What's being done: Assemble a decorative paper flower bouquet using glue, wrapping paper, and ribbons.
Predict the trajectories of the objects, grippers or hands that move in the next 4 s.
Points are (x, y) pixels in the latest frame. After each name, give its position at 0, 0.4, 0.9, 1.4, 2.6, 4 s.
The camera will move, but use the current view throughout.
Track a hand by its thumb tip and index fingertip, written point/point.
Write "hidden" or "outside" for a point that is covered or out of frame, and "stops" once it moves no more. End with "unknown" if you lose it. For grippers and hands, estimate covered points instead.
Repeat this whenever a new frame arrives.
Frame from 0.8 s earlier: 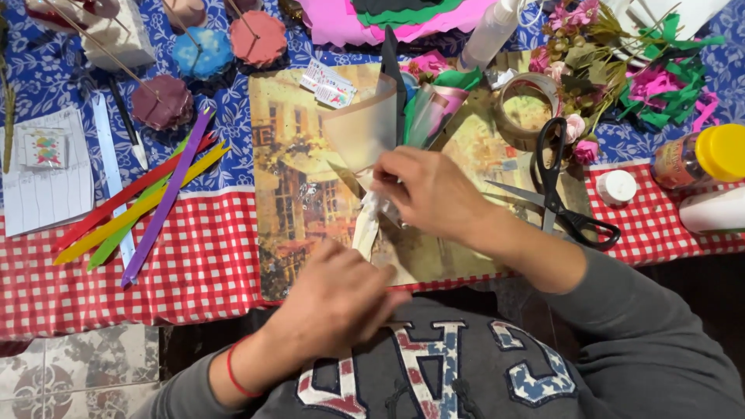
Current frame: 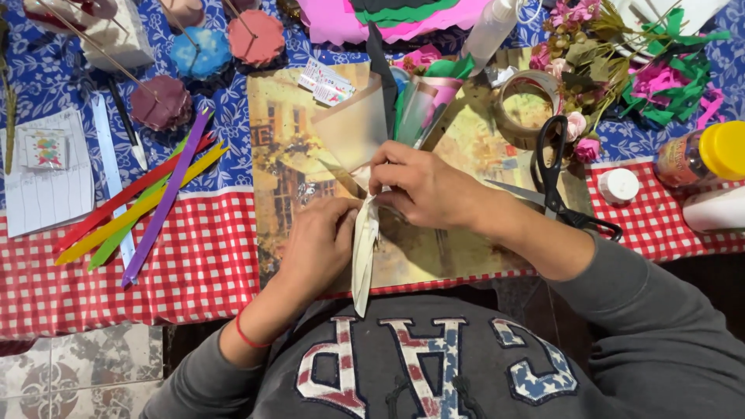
paper-wrapped flower bouquet with white bow: (384, 135) (377, 141) (379, 140) (384, 141) (380, 142) (399, 113)
left hand: (355, 213)/(360, 207) (367, 215)/(381, 211) (368, 222)/(375, 206) (373, 223)/(381, 202) (378, 229)/(386, 205) (356, 220)/(365, 211)
right hand: (380, 203)/(376, 190) (387, 168)/(383, 154) (390, 219)/(393, 231) (380, 260)/(381, 274) (385, 245)/(386, 260) (406, 171)/(387, 127)

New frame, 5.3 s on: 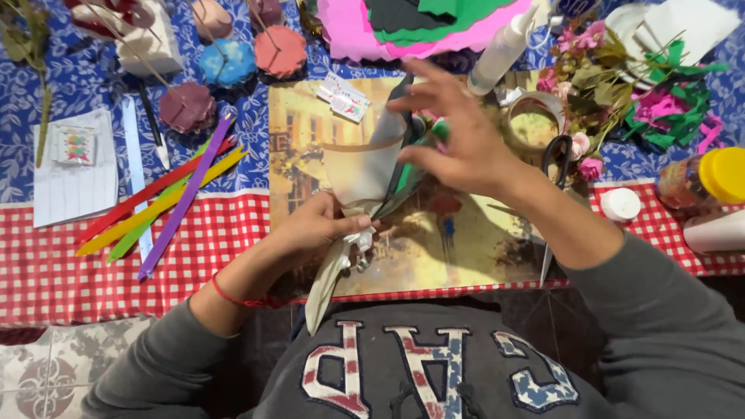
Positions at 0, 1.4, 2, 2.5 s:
paper-wrapped flower bouquet with white bow: (382, 175) (382, 183) (393, 159) (414, 181)
left hand: (367, 223)/(373, 229) (370, 233)/(382, 217) (356, 227)/(380, 213) (339, 242)/(352, 236)
right hand: (400, 145)/(415, 57) (381, 158)/(367, 114) (562, 115)/(526, 115) (562, 84)/(444, 83)

